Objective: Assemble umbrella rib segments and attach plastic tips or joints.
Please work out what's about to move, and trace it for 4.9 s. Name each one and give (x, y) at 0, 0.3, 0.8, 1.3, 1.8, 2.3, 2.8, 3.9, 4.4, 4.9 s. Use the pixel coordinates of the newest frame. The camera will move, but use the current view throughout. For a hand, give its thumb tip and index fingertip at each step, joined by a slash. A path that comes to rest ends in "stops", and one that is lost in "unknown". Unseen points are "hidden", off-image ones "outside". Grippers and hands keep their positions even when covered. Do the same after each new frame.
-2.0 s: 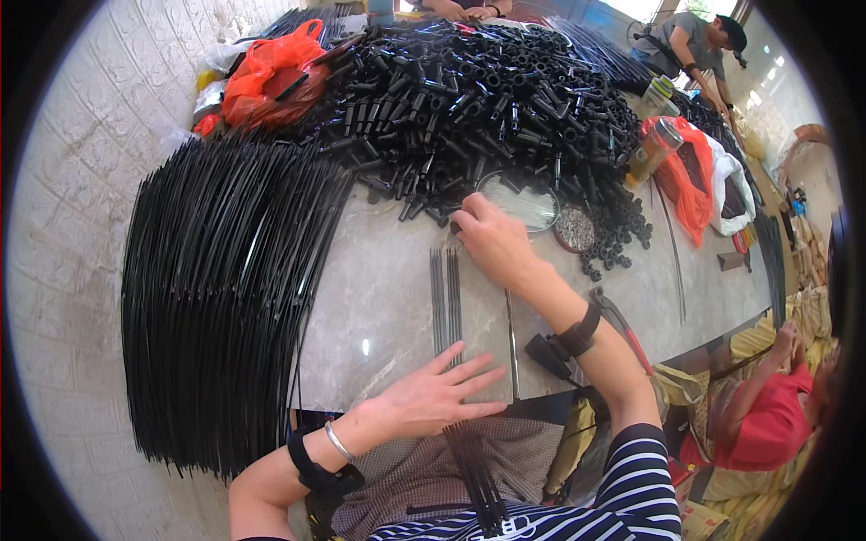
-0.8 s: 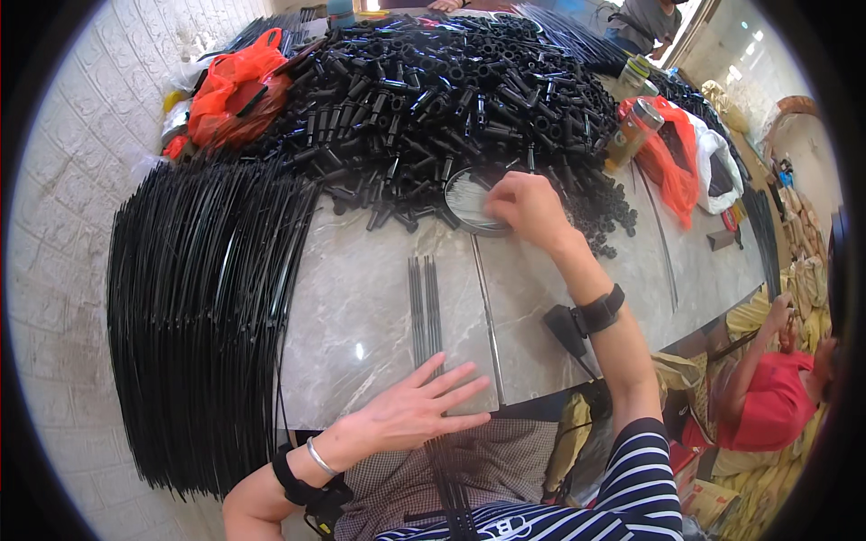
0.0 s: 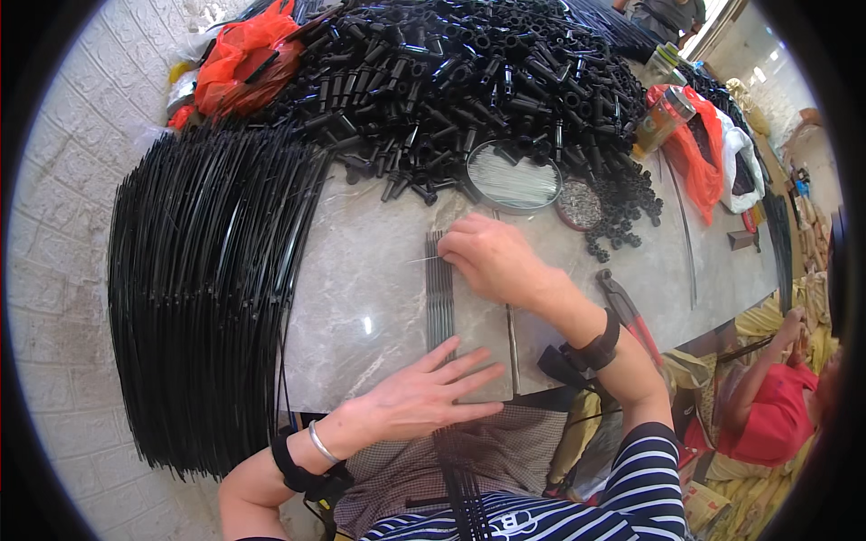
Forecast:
thin silver wire: (430, 258) (459, 229) (462, 233) (460, 235) (454, 235) (447, 235) (443, 235) (440, 237) (434, 236) (451, 235)
right hand: (453, 259)/(450, 252) (491, 238)/(480, 231) (495, 237)/(485, 231) (493, 237)/(483, 233) (485, 237)/(478, 234) (478, 237)/(474, 234) (474, 237)/(469, 233) (469, 239)/(461, 234) (460, 240)/(451, 232) (481, 234)/(477, 230)

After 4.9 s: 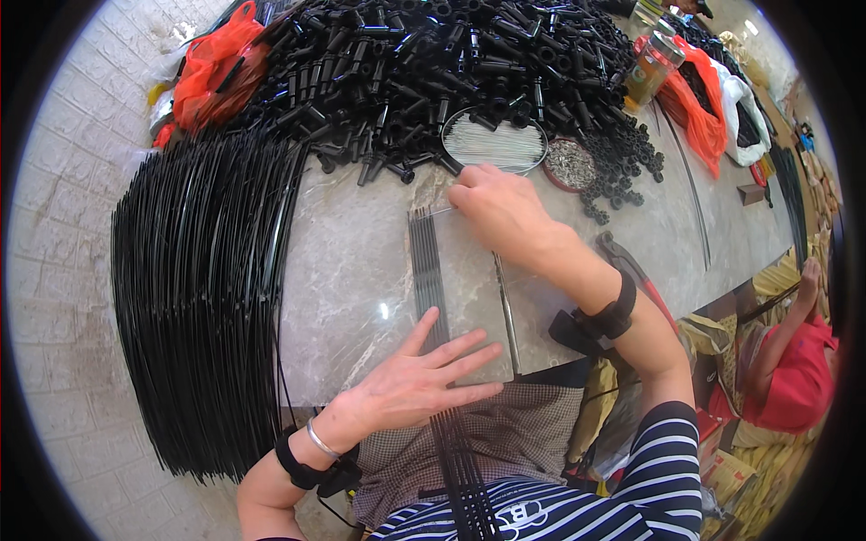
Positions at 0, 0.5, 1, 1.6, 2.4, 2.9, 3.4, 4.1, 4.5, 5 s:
thin silver wire: (437, 212) (430, 215) (430, 214) (427, 216) (431, 216) (426, 216) (418, 213) hidden hidden hidden
left hand: (438, 393)/(499, 388) (442, 398)/(501, 388) (443, 397)/(501, 389) (446, 399)/(501, 387) (442, 398)/(499, 388) (439, 399)/(498, 382) (450, 402)/(503, 388) (454, 400)/(503, 382) (467, 394)/(504, 378) (455, 404)/(508, 383)
right hand: (469, 207)/(464, 203) (464, 215)/(456, 209) (464, 209)/(458, 205) (469, 214)/(447, 208) (468, 212)/(455, 209) (461, 213)/(443, 208) (430, 205)/(418, 201) (414, 203)/(415, 214) (414, 197)/(414, 207) (425, 201)/(424, 204)

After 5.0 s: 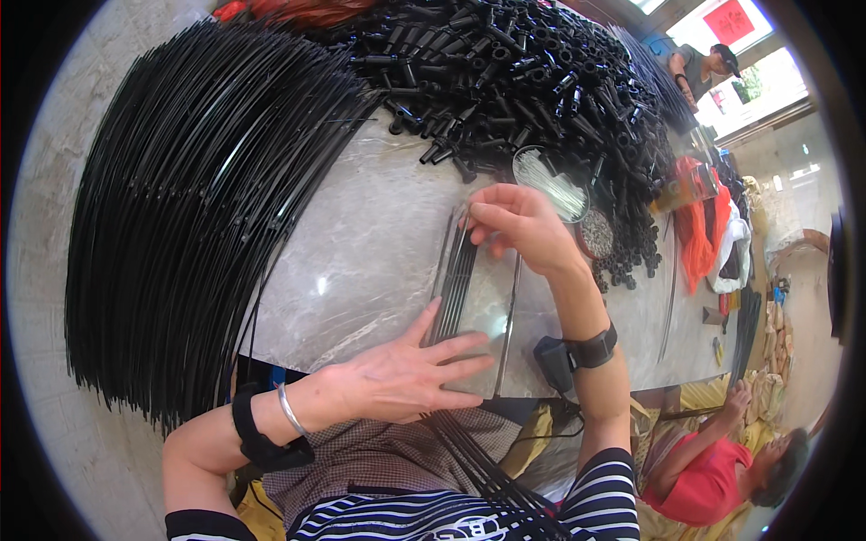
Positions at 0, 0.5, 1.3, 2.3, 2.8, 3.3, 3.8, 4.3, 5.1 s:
small bunch of black umbrella ribs: (448, 311) (446, 309) (435, 313) (413, 310) (413, 312) (428, 306) (444, 292) (442, 294) (434, 299)
thin silver wire: hidden (476, 216) (468, 217) hidden hidden (460, 214) (469, 219) (464, 220) (452, 215)
left hand: (417, 406)/(480, 400) (412, 409)/(477, 400) (413, 402)/(469, 397) (401, 403)/(453, 392) (405, 403)/(456, 391) (425, 399)/(467, 391) (434, 404)/(482, 361) (435, 409)/(479, 359) (426, 404)/(477, 366)
right hand: (475, 206)/(467, 208) (501, 216)/(498, 202) (499, 228)/(494, 225) (467, 223)/(465, 220) (461, 225)/(459, 216) (492, 233)/(483, 219) (501, 228)/(493, 220) (492, 232)/(483, 222) (479, 231)/(471, 222)

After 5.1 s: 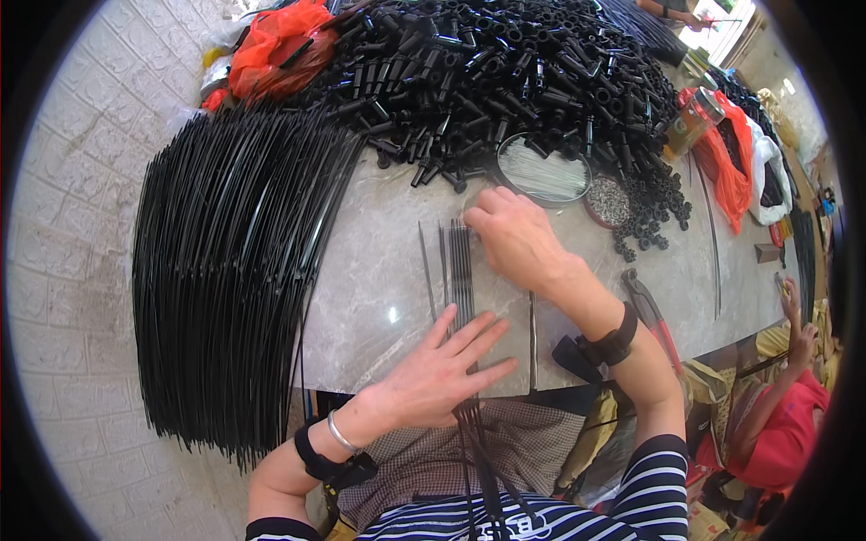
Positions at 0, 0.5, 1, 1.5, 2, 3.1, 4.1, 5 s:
right hand: (488, 233)/(478, 227) (490, 230)/(474, 223) (477, 233)/(453, 221) (480, 233)/(455, 219) (483, 226)/(462, 219) (482, 228)/(461, 221) (469, 232)/(452, 223) (489, 223)/(481, 215)

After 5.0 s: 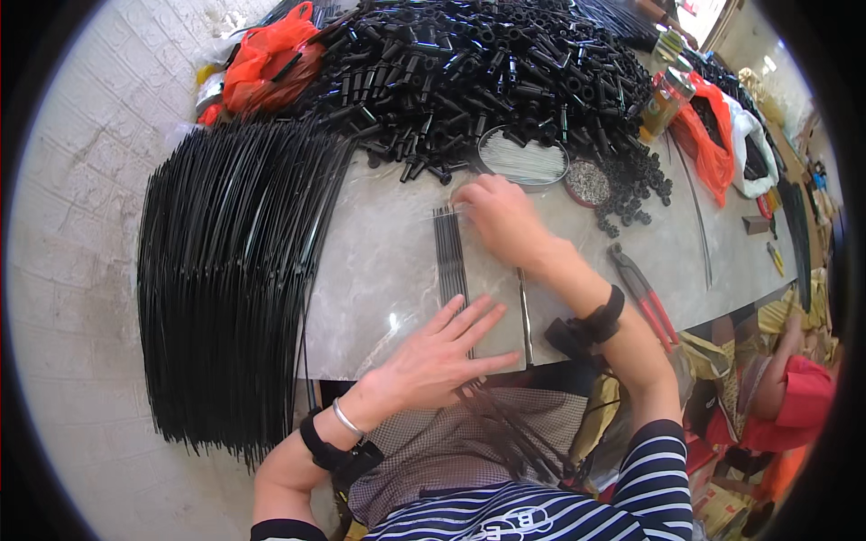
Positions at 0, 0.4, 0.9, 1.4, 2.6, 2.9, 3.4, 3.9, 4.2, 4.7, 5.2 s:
small bunch of black umbrella ribs: (453, 291) (459, 298) (468, 304) (465, 306) (456, 325) (441, 340) (432, 366) (429, 394) (424, 400) (438, 392) (437, 394)
thin silver wire: (448, 214) (450, 216) (457, 223) (459, 229) (449, 239) (454, 250) hidden hidden hidden hidden hidden
left hand: (480, 378)/(519, 350) (470, 385)/(524, 375) (470, 387)/(520, 381) (469, 396)/(518, 384) (472, 418)/(509, 407) (464, 431)/(501, 419) (462, 458)/(495, 449) (464, 493)/(494, 480) (460, 495)/(489, 479) (472, 482)/(501, 466) (473, 486)/(502, 470)
right hand: (473, 211)/(466, 204) (521, 249)/(510, 237) (499, 242)/(484, 224) (529, 161)/(526, 159) (481, 300)/(477, 306) (462, 319)/(449, 315) (452, 354)/(443, 331) (439, 399)/(440, 349) (435, 401)/(429, 343) (446, 375)/(441, 327) (445, 373)/(419, 337)

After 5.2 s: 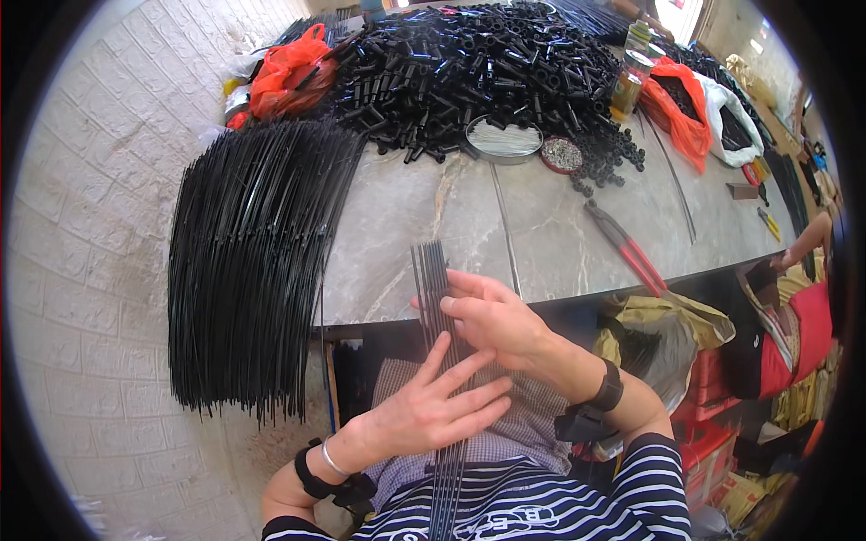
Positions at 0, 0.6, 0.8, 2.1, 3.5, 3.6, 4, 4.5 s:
small bunch of black umbrella ribs: (437, 326) (446, 284) (443, 276) (453, 274) (462, 273) (461, 273) (456, 275) (458, 282)
left hand: (475, 424)/(501, 403) (473, 377)/(500, 348) (469, 361)/(495, 334) (459, 352)/(497, 339) (467, 347)/(489, 337) (468, 347)/(488, 336) (466, 349)/(488, 339) (461, 352)/(491, 343)
right hand: (443, 305)/(422, 281) (450, 253)/(442, 235) (451, 235)/(440, 220) (459, 247)/(452, 230) (459, 222)/(467, 214) (460, 218)/(468, 207) (459, 232)/(460, 221) (470, 229)/(465, 217)

